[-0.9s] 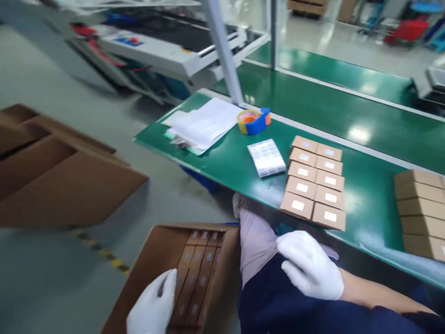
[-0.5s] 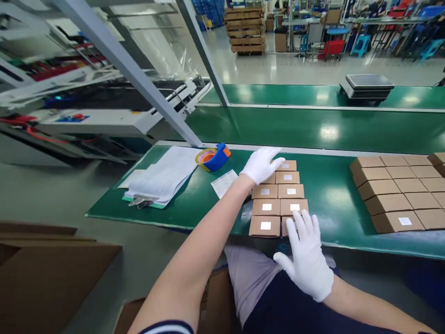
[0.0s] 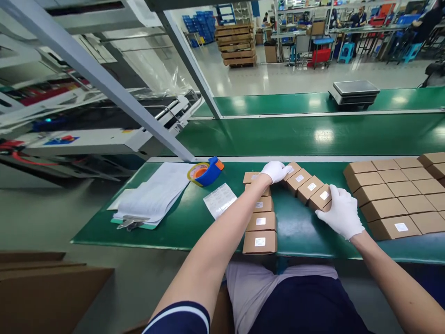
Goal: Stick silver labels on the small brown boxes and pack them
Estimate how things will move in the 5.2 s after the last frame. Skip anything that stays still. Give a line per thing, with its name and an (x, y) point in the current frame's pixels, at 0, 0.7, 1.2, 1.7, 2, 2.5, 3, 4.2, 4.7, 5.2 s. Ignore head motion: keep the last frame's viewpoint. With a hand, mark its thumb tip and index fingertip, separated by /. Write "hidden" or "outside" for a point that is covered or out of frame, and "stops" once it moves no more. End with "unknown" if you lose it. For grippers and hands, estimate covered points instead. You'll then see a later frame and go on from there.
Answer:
row of labelled small brown boxes: (306, 186) outside outside (180, 333) (188, 326) (188, 326) (188, 326) (188, 326) (188, 326) hidden
row of labelled small brown boxes: (259, 212) (259, 212) (259, 212) (259, 212) (259, 212) (271, 201) (293, 216) outside outside hidden
left hand: (292, 166)/(284, 177) outside outside unknown
right hand: (320, 208)/(329, 188) outside outside/(172, 320) outside (248, 298)/(226, 280) (266, 258)/(272, 220) (319, 234)/(316, 205) outside outside/(214, 316) (249, 301)/(248, 279)

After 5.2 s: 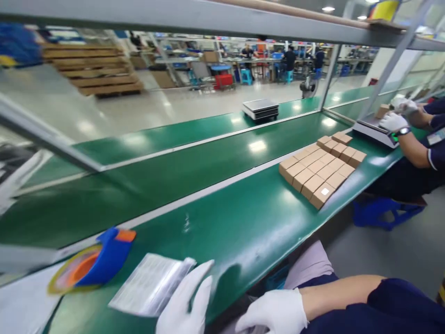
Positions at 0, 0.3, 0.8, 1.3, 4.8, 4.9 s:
block of small brown boxes: (316, 173) (316, 173) (316, 173) (284, 205) (272, 212) (272, 212)
row of plain small brown boxes: (341, 150) (341, 150) (335, 149) (315, 171) (303, 184) (303, 184)
left hand: (203, 284)/(208, 267) (269, 180)/(268, 180) (323, 135)/(318, 136) (301, 156)/(301, 159) unknown
right hand: outside (307, 245)/(295, 234) (345, 153)/(344, 148) (316, 189)/(324, 173) (167, 245)/(180, 229) (160, 234)/(175, 237)

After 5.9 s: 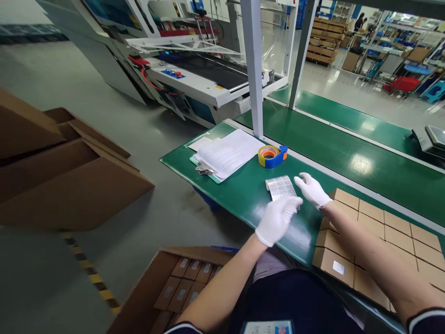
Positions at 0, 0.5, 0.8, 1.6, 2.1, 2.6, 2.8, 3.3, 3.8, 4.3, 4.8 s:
sheet of silver labels: (281, 189) (286, 208) (294, 208) (301, 212) (313, 218) (321, 216) (323, 218) (324, 216) (319, 212) (319, 208) (307, 212)
small silver label: hidden hidden hidden hidden hidden hidden hidden hidden hidden (355, 199) (346, 197)
small silver label: hidden hidden hidden hidden hidden hidden hidden hidden (320, 199) (358, 190) hidden
small silver label: hidden hidden hidden hidden hidden hidden hidden (333, 199) (327, 192) (365, 183) (351, 179)
left hand: (296, 202)/(302, 203) (279, 195)/(269, 183) (290, 209)/(278, 183) (302, 214)/(302, 209) (313, 220)/(309, 223) (316, 213)/(311, 215) (320, 213)/(315, 216) (321, 212)/(321, 217) (322, 215)/(323, 219) (316, 204)/(312, 207) (303, 203)/(299, 209)
right hand: (294, 178)/(297, 173) (300, 209)/(299, 192) (312, 216)/(308, 202) (308, 212)/(305, 208) (321, 220)/(322, 223) (340, 214)/(334, 210) (342, 216)/(335, 213) (338, 217)/(333, 200) (329, 212)/(331, 192) (360, 198)/(363, 185) (354, 195)/(352, 183)

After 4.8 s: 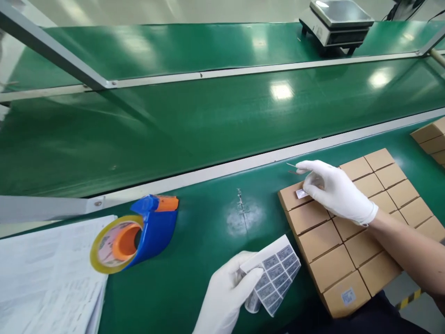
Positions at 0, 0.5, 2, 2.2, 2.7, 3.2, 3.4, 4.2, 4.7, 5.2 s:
sheet of silver labels: (274, 276) (274, 274) (274, 281) (276, 284) (279, 290) (280, 290) (280, 290) (287, 325) outside (294, 332)
small silver label: (291, 165) (289, 170) (319, 182) (329, 201) (327, 242) (324, 241) (321, 239) hidden hidden hidden
left hand: (259, 268)/(262, 265) (260, 268)/(262, 266) (258, 279)/(259, 272) (260, 284)/(260, 273) (266, 293)/(263, 280) (266, 294)/(263, 276) (266, 295)/(263, 278) (280, 333)/(261, 293) outside/(291, 328) outside/(282, 312)
right hand: (309, 188)/(295, 171) (309, 188)/(289, 174) (324, 208)/(319, 186) (343, 212)/(338, 206) (333, 237)/(334, 248) (331, 236)/(331, 248) (326, 236)/(330, 246) (303, 324)/(293, 308) (305, 324)/(306, 320) (307, 307)/(302, 293)

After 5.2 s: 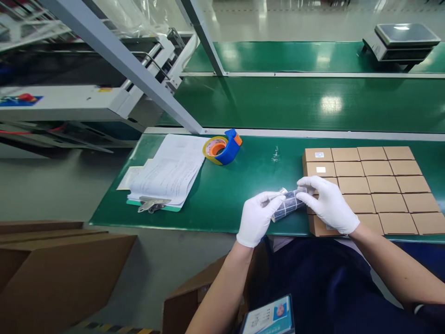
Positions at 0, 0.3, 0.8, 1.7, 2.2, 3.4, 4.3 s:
small silver label: hidden hidden hidden (321, 196) (327, 204) stops
small silver label: hidden hidden hidden (324, 179) hidden (377, 218) (366, 222)
small silver label: hidden hidden (295, 179) (331, 167) (333, 178) (372, 198) (358, 201)
left hand: (284, 196)/(284, 196) (287, 192)/(286, 195) (290, 194)/(292, 195) (288, 199)/(287, 191) (272, 194)/(269, 186) (282, 195)/(273, 187) (284, 195)/(276, 188)
right hand: (299, 193)/(299, 189) (313, 190)/(305, 190) (306, 195)/(295, 179) (328, 194)/(328, 171) (338, 197)/(332, 179) (384, 214)/(376, 202) (372, 220)/(362, 204)

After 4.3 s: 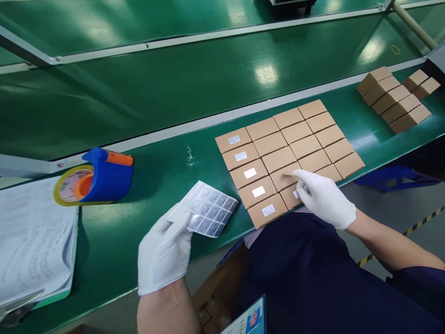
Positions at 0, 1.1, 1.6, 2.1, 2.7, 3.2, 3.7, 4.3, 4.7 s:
sheet of silver labels: (210, 210) (208, 208) (213, 214) (187, 227) (181, 234) (187, 224) (186, 226) (180, 237) (180, 235)
small silver label: hidden hidden hidden hidden hidden hidden (187, 206) (144, 199) (152, 210)
left hand: (194, 211)/(185, 205) (189, 206)/(183, 203) (196, 216)/(189, 208) (164, 233)/(163, 212) (171, 233)/(178, 227) (171, 224)/(180, 216) (177, 215)/(192, 210) (183, 220)/(197, 210) (194, 226)/(203, 213)
right hand: (302, 188)/(290, 177) (291, 171)/(292, 177) (285, 167)/(290, 172) (184, 223)/(180, 207) (186, 220)/(195, 217) (196, 200)/(193, 195) (208, 200)/(180, 207) (191, 217)/(130, 211) (195, 218)/(139, 218)

